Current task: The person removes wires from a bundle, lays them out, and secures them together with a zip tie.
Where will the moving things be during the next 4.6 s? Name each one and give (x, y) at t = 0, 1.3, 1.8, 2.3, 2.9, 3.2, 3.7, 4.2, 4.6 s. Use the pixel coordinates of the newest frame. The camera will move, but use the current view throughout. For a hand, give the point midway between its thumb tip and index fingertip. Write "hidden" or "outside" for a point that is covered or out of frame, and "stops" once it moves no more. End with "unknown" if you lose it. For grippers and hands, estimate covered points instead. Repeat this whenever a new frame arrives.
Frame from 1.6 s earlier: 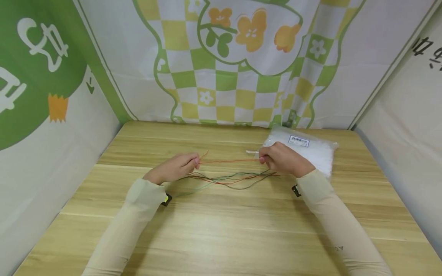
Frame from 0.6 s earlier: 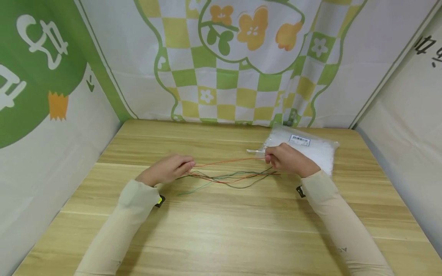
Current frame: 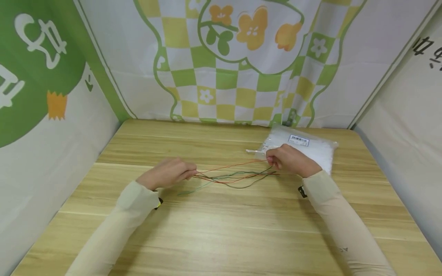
orange wire: (230, 166) (231, 167) (230, 166) (230, 170) (229, 175) (229, 175) (229, 175) hidden hidden
left hand: (186, 175) (184, 176) (186, 176) (185, 178) (181, 177) (186, 175) (199, 174) (210, 174) (218, 175)
right hand: (267, 160) (268, 162) (270, 163) (265, 168) (262, 172) (263, 169) (246, 171) (233, 174) (226, 175)

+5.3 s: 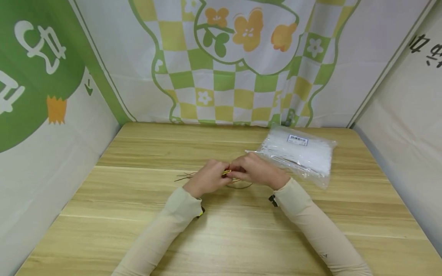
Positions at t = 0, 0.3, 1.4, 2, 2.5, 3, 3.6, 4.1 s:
left hand: (225, 177) (226, 176) (222, 176) (221, 174) (220, 173) (224, 173) (210, 170) (202, 172)
right hand: (223, 175) (225, 174) (229, 172) (230, 171) (232, 172) (228, 172) (238, 165) (243, 162)

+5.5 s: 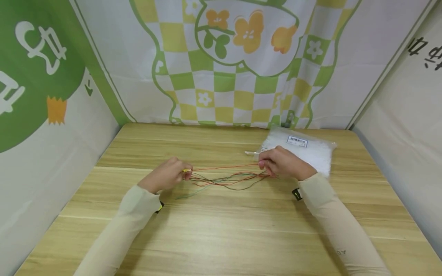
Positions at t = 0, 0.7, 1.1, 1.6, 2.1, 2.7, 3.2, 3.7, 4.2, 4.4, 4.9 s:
left hand: (179, 175) (178, 179) (182, 181) (182, 180) (185, 178) (204, 176) (213, 173) (212, 175) (214, 177) (213, 178) (207, 180)
right hand: (255, 165) (257, 167) (254, 171) (254, 173) (257, 172) (242, 173) (221, 170) (216, 176) (219, 172) (221, 172) (231, 171)

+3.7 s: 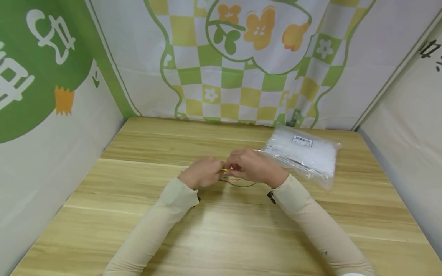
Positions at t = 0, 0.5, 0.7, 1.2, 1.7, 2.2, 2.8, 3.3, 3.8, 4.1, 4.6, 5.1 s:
left hand: (217, 172) (219, 173) (218, 175) (212, 177) (216, 178) (209, 177) (204, 168) (198, 168) (200, 171) (197, 167) (194, 166) (191, 166)
right hand: (221, 172) (225, 169) (227, 168) (237, 168) (225, 174) (249, 165) (254, 164) (256, 165) (259, 164) stops

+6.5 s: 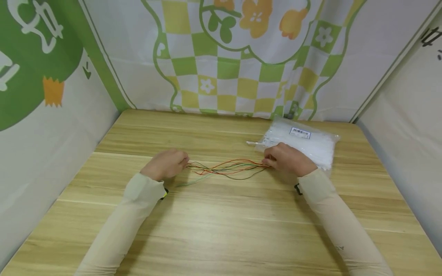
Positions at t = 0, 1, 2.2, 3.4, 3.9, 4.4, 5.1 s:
left hand: (180, 164) (208, 167) (217, 168) (215, 167) (210, 162) (198, 162) (186, 159)
right hand: (258, 164) (232, 166) (221, 165) (223, 166) (236, 160) (246, 157) (254, 154)

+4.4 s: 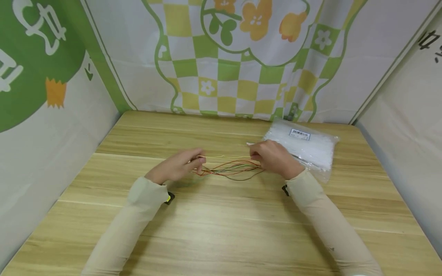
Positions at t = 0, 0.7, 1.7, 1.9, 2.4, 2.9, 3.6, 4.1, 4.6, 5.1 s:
left hand: (199, 162) (186, 159) (182, 161) (182, 161) (185, 160) (190, 164) (192, 170) (195, 167) (209, 166) (211, 171)
right hand: (246, 158) (254, 155) (256, 160) (260, 158) (263, 159) (261, 162) (257, 167) (258, 166) (264, 162) (263, 155)

